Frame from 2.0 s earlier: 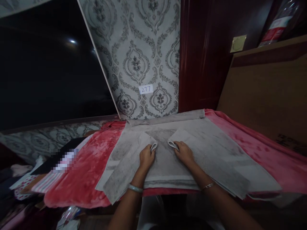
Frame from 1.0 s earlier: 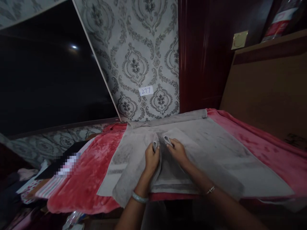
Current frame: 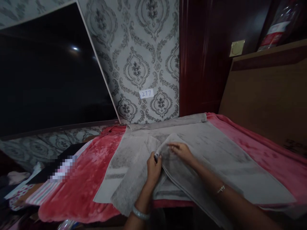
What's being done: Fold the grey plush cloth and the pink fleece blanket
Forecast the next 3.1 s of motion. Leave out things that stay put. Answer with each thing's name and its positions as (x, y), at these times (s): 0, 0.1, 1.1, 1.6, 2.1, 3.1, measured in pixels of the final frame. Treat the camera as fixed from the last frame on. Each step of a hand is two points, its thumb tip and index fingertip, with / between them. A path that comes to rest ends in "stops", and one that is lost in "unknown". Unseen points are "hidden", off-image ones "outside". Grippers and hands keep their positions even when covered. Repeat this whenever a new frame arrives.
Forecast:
grey plush cloth: (166, 163) (166, 164) (169, 169) (144, 121) (169, 144) (165, 155)
left hand: (160, 155)/(159, 159) (161, 156)/(160, 159) (140, 189)/(142, 176) (88, 117)/(88, 115) (127, 113)/(124, 114) (132, 179)/(131, 171)
right hand: (171, 147)/(165, 145) (172, 140)/(166, 138) (165, 130)/(167, 131) (211, 77)/(206, 76) (208, 95)/(209, 95) (206, 172)/(197, 159)

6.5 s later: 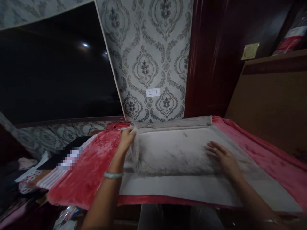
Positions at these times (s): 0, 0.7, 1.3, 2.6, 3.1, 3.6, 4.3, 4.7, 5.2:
grey plush cloth: (173, 152) (178, 148) (177, 148) (176, 151) (175, 151) (174, 150) (172, 150) (176, 150) (184, 148)
left hand: (142, 130)/(143, 129) (175, 167)/(177, 162) (171, 163)/(178, 160) (163, 153)/(160, 144) (166, 161)/(162, 149) (164, 161)/(162, 150) (164, 161)/(163, 150) (164, 160)/(162, 149) (164, 157)/(162, 148)
right hand: (213, 148)/(211, 143) (178, 147)/(178, 142) (171, 140)/(168, 133) (173, 142)/(172, 134) (168, 149)/(169, 142) (168, 137)/(171, 132) (166, 133)/(170, 129) (172, 149)/(173, 142) (246, 163)/(251, 156)

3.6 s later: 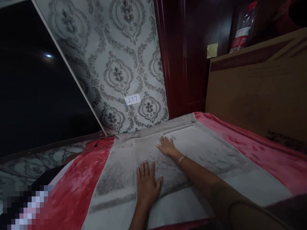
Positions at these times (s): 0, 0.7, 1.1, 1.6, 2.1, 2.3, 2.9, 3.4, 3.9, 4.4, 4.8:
grey plush cloth: (166, 160) (164, 160) (168, 160) (176, 157) (179, 156) (178, 155) (168, 157) (164, 156) (161, 161) (161, 158) (161, 161)
left hand: (158, 178)/(153, 164) (158, 178)/(154, 164) (157, 176)/(153, 163) (157, 173)/(153, 161) (167, 168)/(167, 157) (179, 172)/(177, 160) (148, 154)/(154, 152) (150, 151)/(148, 144) unknown
right hand: (158, 146)/(159, 139) (155, 142)/(158, 136) (164, 160)/(164, 151) (235, 159)/(238, 149) (237, 153)/(236, 150) (233, 152)/(236, 155) (165, 161)/(160, 157) (172, 183)/(161, 176) (159, 187)/(151, 184) (157, 188)/(152, 189) (156, 190)/(152, 192)

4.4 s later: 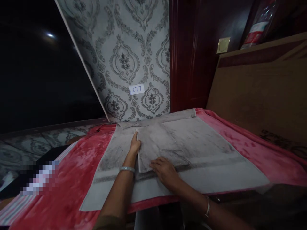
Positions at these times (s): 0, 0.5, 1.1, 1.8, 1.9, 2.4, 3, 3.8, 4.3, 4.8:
grey plush cloth: (159, 146) (158, 148) (160, 148) (161, 153) (163, 154) (162, 150) (162, 152) (159, 149) stops
left hand: (142, 143)/(138, 131) (141, 142)/(139, 134) (143, 143)/(141, 136) (142, 143)/(140, 136) (141, 144)/(140, 137) (139, 145)/(137, 137) (139, 146)/(136, 136) (141, 136)/(144, 131) (143, 146)/(139, 137) (142, 148)/(140, 140)
right hand: (154, 169)/(149, 170) (153, 170)/(149, 171) (160, 154)/(157, 145) (162, 128)/(158, 121) (160, 126)/(157, 119) (157, 126)/(159, 125) (157, 126)/(160, 126) (155, 154)/(152, 144) (175, 145)/(171, 140) (171, 155)/(169, 147)

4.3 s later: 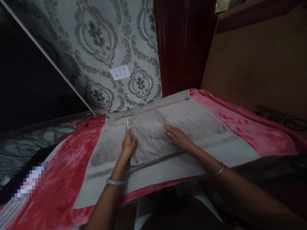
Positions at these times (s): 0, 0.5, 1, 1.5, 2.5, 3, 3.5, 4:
left hand: (134, 137)/(129, 128) (132, 140)/(130, 131) (143, 140)/(142, 133) (142, 127)/(141, 121) (146, 151)/(142, 139) (145, 153)/(144, 141) (143, 151)/(143, 141) (120, 156)/(132, 144)
right hand: (166, 133)/(162, 127) (162, 143)/(161, 134) (152, 150)/(150, 138) (149, 161)/(139, 152) (147, 126)/(144, 120) (149, 120)/(149, 115) (165, 127)/(161, 122) (175, 141)/(167, 129)

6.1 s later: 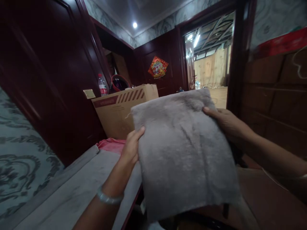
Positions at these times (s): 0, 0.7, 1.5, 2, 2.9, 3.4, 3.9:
grey plush cloth: (185, 153) (200, 148) (201, 147) (199, 147) hidden hidden hidden
left hand: (148, 125)/(149, 129) (171, 127)/(173, 126) (192, 146)/(188, 131) (171, 150)/(170, 133) outside outside unknown
right hand: (200, 108)/(199, 115) (211, 121)/(208, 124) (205, 143)/(201, 128) (205, 143)/(201, 128) outside/(87, 217) (92, 226)/(89, 213) (96, 223)/(93, 213)

